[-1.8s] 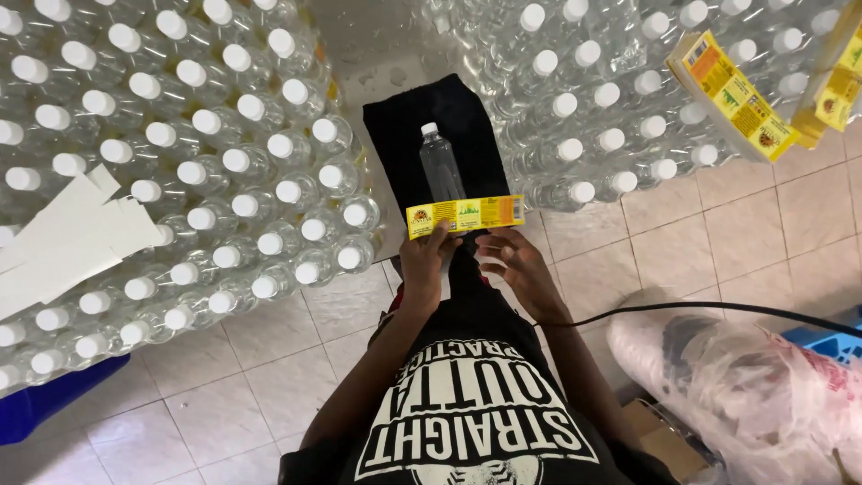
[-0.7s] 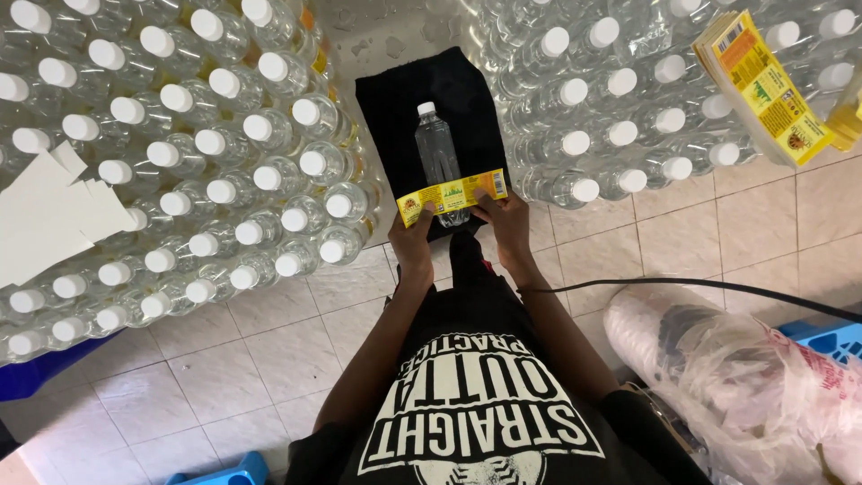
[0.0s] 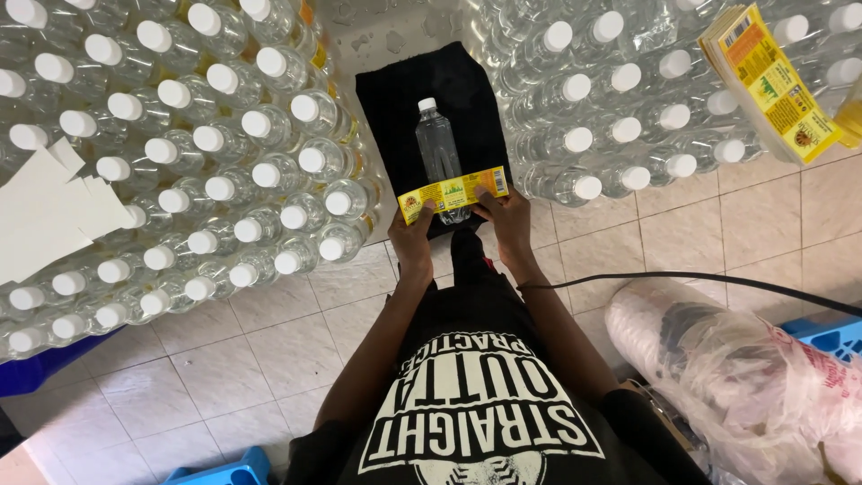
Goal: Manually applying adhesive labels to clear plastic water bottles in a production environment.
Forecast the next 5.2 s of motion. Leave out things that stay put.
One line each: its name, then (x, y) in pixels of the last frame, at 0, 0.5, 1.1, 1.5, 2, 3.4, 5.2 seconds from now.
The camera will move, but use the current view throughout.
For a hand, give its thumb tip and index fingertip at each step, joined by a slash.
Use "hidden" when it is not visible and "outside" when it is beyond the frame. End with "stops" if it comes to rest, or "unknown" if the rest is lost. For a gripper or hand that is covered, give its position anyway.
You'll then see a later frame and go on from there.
clear plastic bottle with white cap: (440, 160) (440, 160) (456, 160) (448, 202) (488, 194) (552, 199) hidden
yellow adhesive label: (454, 194) (451, 194) (468, 201) (497, 220) (523, 212) (490, 163) hidden
left hand: (434, 199)/(426, 197) (436, 197)/(429, 201) (443, 214)/(426, 190) (473, 197)/(399, 126) (528, 182)/(452, 149) (515, 171)/(475, 132) (259, 183)/(276, 176)
right hand: (476, 188)/(481, 185) (467, 186)/(476, 194) (474, 223)/(505, 178) (486, 263)/(547, 166) (514, 241)/(538, 172) (481, 221)/(515, 148) unknown

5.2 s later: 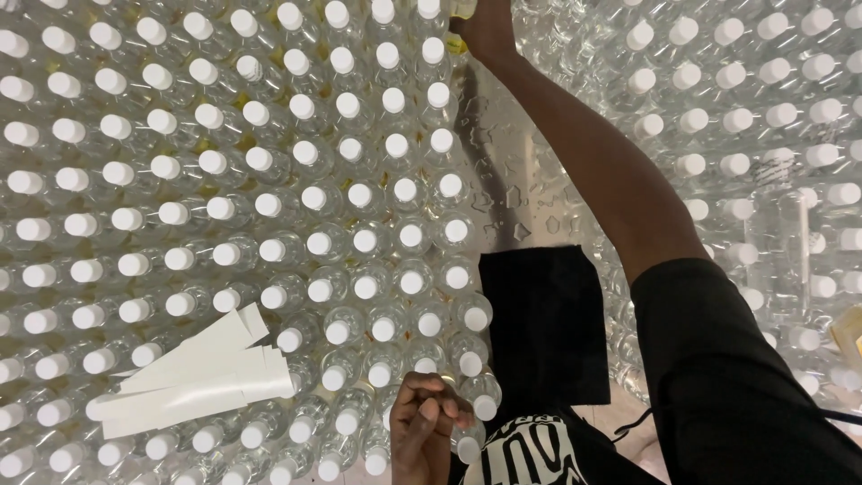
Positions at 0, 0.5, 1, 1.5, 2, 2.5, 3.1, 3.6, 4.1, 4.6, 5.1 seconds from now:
clear plastic bottle with wrapped cap: (780, 242) (780, 242) (780, 242) (780, 242) (780, 242) (780, 242) (780, 242) (828, 267) (737, 481) (591, 395) (563, 378)
left hand: (432, 401)/(440, 388) (425, 405)/(433, 394) (429, 423)/(438, 409) outside outside outside outside outside (785, 478)/(743, 397) (587, 361)/(575, 331) (558, 339)/(543, 321)

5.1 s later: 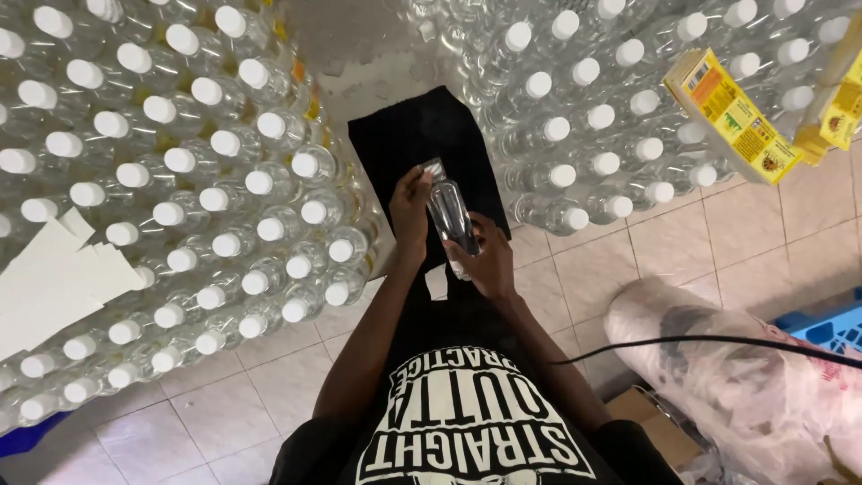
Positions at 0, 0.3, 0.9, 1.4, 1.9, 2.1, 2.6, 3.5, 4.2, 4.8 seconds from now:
clear plastic bottle with wrapped cap: (450, 213) (446, 195) (440, 187) (439, 184) (438, 182) (441, 188) (437, 205) stops
yellow adhesive label: hidden hidden hidden hidden hidden hidden (749, 117) (790, 120) (522, 259) (458, 286)
left hand: (429, 171)/(422, 164) (428, 169)/(421, 156) (433, 187)/(417, 162) (423, 218)/(418, 197) (421, 218)/(422, 200) (423, 218)/(421, 200) (427, 219)/(405, 195) (459, 232)/(426, 215) (501, 243)/(488, 223) (442, 277)/(436, 256)
right hand: (442, 243)/(470, 214) (438, 223)/(464, 196) (437, 219)/(459, 192) (432, 213)/(458, 191) (432, 214)/(458, 194) (435, 215)/(462, 192) (542, 239)/(542, 210) (765, 157)/(767, 148) (516, 276)/(540, 242) (436, 295)/(443, 262)

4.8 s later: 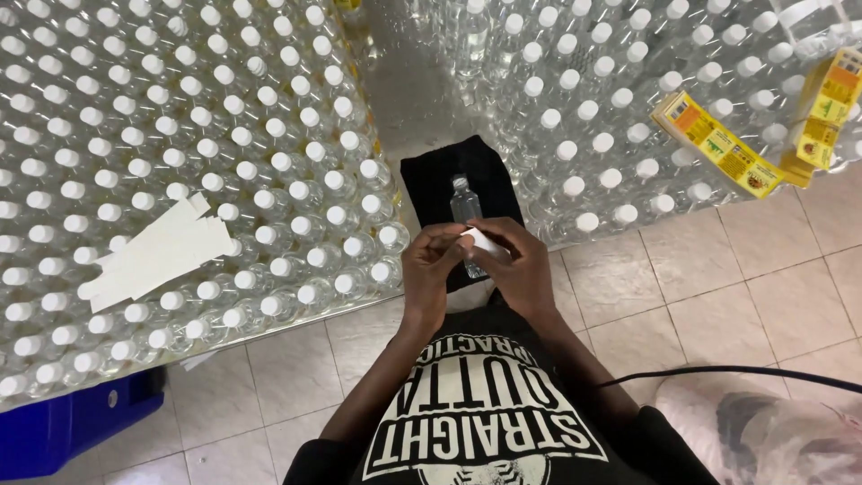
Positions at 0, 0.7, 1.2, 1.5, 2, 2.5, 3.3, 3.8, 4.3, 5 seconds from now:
yellow adhesive label: (482, 242) (478, 227) (474, 254) (476, 225) (443, 255) (424, 223) (489, 208) (480, 259) (491, 253) (485, 248)
white label backing strip: hidden hidden hidden (457, 245) (445, 258) (266, 240) (171, 262) stops
left hand: (469, 238)/(465, 225) (441, 225)/(435, 206) (464, 228)/(436, 197) (431, 250)/(423, 228) (430, 253)/(445, 228) (173, 258)/(184, 235) (133, 270)/(119, 285) (446, 259)/(451, 248) (472, 255)/(461, 254) (467, 248)/(462, 256)
right hand: (464, 251)/(470, 223) (521, 234)/(516, 221) (494, 236)/(493, 221) (512, 221)/(507, 214) (442, 259)/(433, 247) (483, 223)/(483, 210) (522, 240)/(517, 232) (540, 281)/(523, 285) (514, 260)/(508, 260) (497, 246)/(500, 250)

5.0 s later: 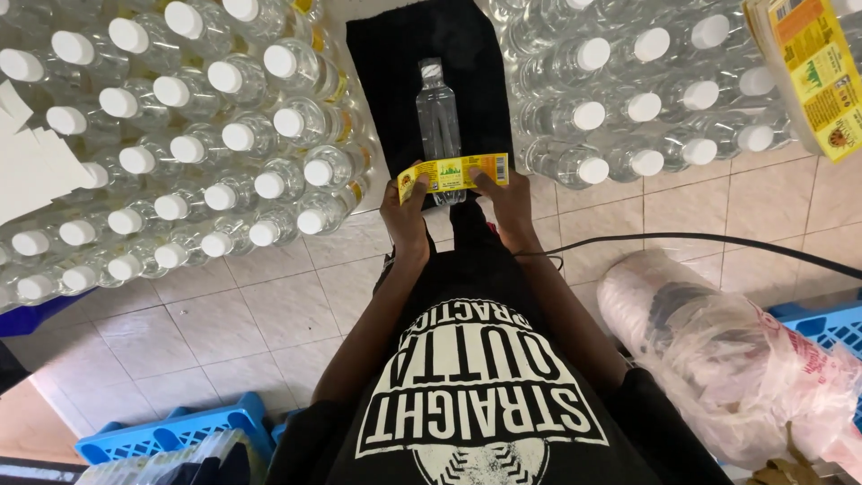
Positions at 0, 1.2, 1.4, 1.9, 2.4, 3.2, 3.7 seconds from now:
clear plastic bottle with wrapped cap: (439, 131) (439, 131) (439, 130) (439, 127) (410, 163) (478, 173) (703, 187)
yellow adhesive label: (451, 174) (450, 174) (448, 174) (450, 173) (488, 222) (537, 253) hidden
left hand: (428, 173)/(422, 181) (428, 172)/(418, 185) (429, 171)/(419, 182) (437, 173)/(427, 177) (447, 195)/(401, 115) (553, 231)/(520, 162) (773, 336)/(764, 150)
right hand: (467, 170)/(471, 170) (465, 168)/(470, 168) (460, 169)/(466, 168) (447, 184)/(471, 162) (464, 252)/(525, 146) (503, 259)/(551, 154) (618, 244)/(690, 174)

